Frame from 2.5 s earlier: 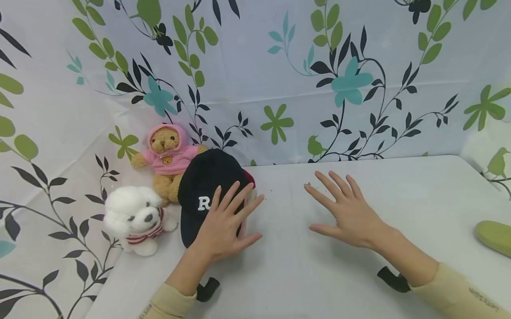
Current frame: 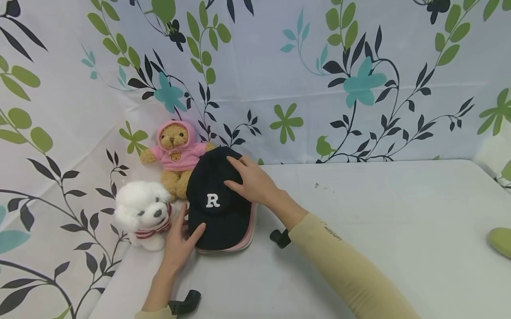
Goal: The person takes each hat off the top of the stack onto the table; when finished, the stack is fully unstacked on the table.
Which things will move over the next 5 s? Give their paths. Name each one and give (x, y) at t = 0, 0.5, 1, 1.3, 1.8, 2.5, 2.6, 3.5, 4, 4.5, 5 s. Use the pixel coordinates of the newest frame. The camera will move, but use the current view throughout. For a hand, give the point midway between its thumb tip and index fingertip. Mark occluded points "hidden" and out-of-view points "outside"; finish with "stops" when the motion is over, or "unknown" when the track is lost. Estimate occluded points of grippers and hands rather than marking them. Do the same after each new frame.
black cap with white R: (219, 198) (218, 198) (218, 197) (220, 192) (233, 184) (268, 168) (274, 165) (300, 186) (296, 195) stops
left hand: (192, 213) (193, 213) (194, 213) (196, 207) (207, 195) (240, 179) (246, 177) (275, 193) (272, 200) stops
right hand: (223, 170) (221, 170) (221, 168) (224, 162) (237, 151) (272, 135) (278, 133) (305, 155) (302, 166) (302, 165) (301, 175)

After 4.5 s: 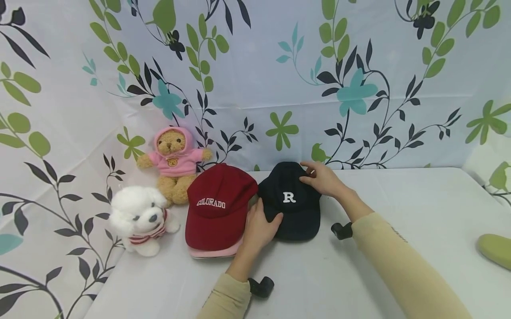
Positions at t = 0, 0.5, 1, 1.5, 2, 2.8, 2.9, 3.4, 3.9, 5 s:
left hand: (266, 205) (267, 203) (267, 209) (259, 215) (256, 217) (236, 212) (233, 212) (212, 208) (195, 207) (191, 213)
right hand: (297, 171) (296, 181) (288, 199) (286, 198) (285, 197) (273, 184) (270, 182) (251, 179) (234, 175) (229, 181)

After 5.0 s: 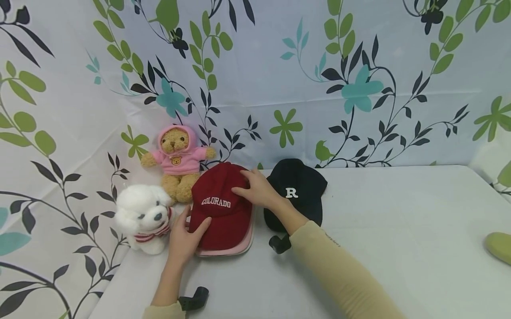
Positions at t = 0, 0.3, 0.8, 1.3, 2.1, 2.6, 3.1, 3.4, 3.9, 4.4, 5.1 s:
red Colorado cap: (221, 206) (221, 205) (222, 201) (228, 193) (262, 179) (296, 173) (326, 172) (341, 176) (357, 183) (357, 190) (356, 193)
left hand: (195, 212) (198, 210) (197, 208) (202, 202) (237, 186) (270, 181) (300, 181) (314, 184) (331, 190) (333, 196) (328, 196)
right hand: (233, 180) (233, 179) (234, 173) (241, 163) (277, 150) (311, 144) (341, 143) (355, 148) (369, 156) (368, 165) (363, 164)

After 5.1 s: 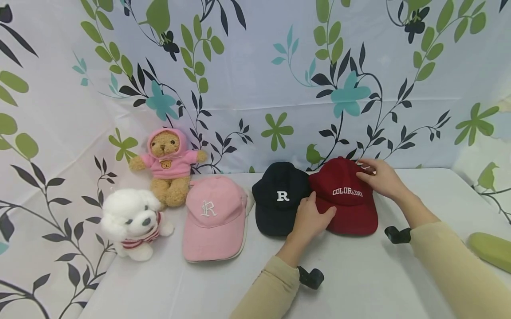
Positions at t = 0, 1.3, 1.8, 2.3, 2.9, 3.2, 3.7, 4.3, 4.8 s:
left hand: (319, 199) (281, 206) (258, 211) (234, 211) (206, 208) (195, 209) (189, 214) (188, 218) (190, 220)
right hand: (352, 167) (336, 189) (333, 183) (301, 178) (255, 180) (239, 184) (228, 188) (227, 193) (226, 194)

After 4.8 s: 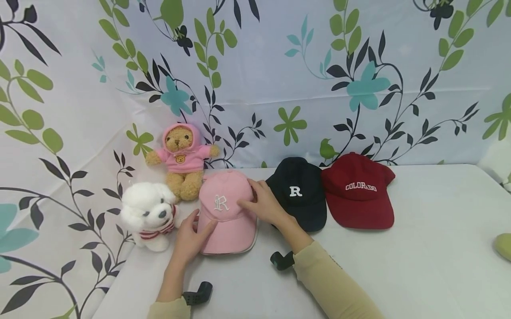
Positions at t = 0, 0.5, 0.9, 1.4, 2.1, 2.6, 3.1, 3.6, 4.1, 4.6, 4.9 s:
pink cap with ornate R: (228, 211) (228, 210) (227, 206) (230, 198) (249, 192) (272, 184) (312, 178) (348, 177) (386, 173) (420, 169) (438, 178)
left hand: (203, 214) (204, 212) (204, 209) (204, 203) (222, 200) (245, 191) (283, 182) (319, 181) (354, 176) (388, 172) (405, 181)
right hand: (239, 189) (239, 188) (240, 183) (242, 174) (259, 166) (284, 158) (326, 151) (368, 150) (409, 144) (447, 140) (468, 147)

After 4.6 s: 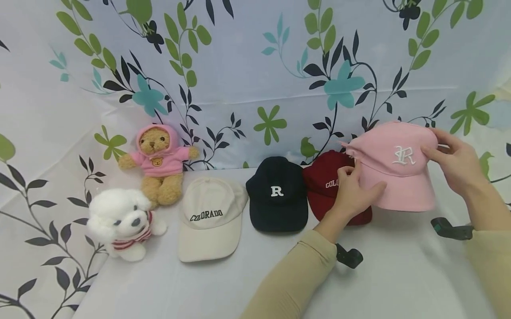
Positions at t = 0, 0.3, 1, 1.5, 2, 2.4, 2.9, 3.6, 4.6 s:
pink cap with ornate R: (394, 166) (411, 173) (401, 183) stops
left hand: (365, 169) (381, 177) (386, 187) (384, 183) (373, 181) (356, 186) (323, 188) (291, 185) (212, 202)
right hand: (418, 137) (437, 144) (424, 157) (417, 158) (408, 160) (398, 171) (396, 172) (367, 157) (269, 165)

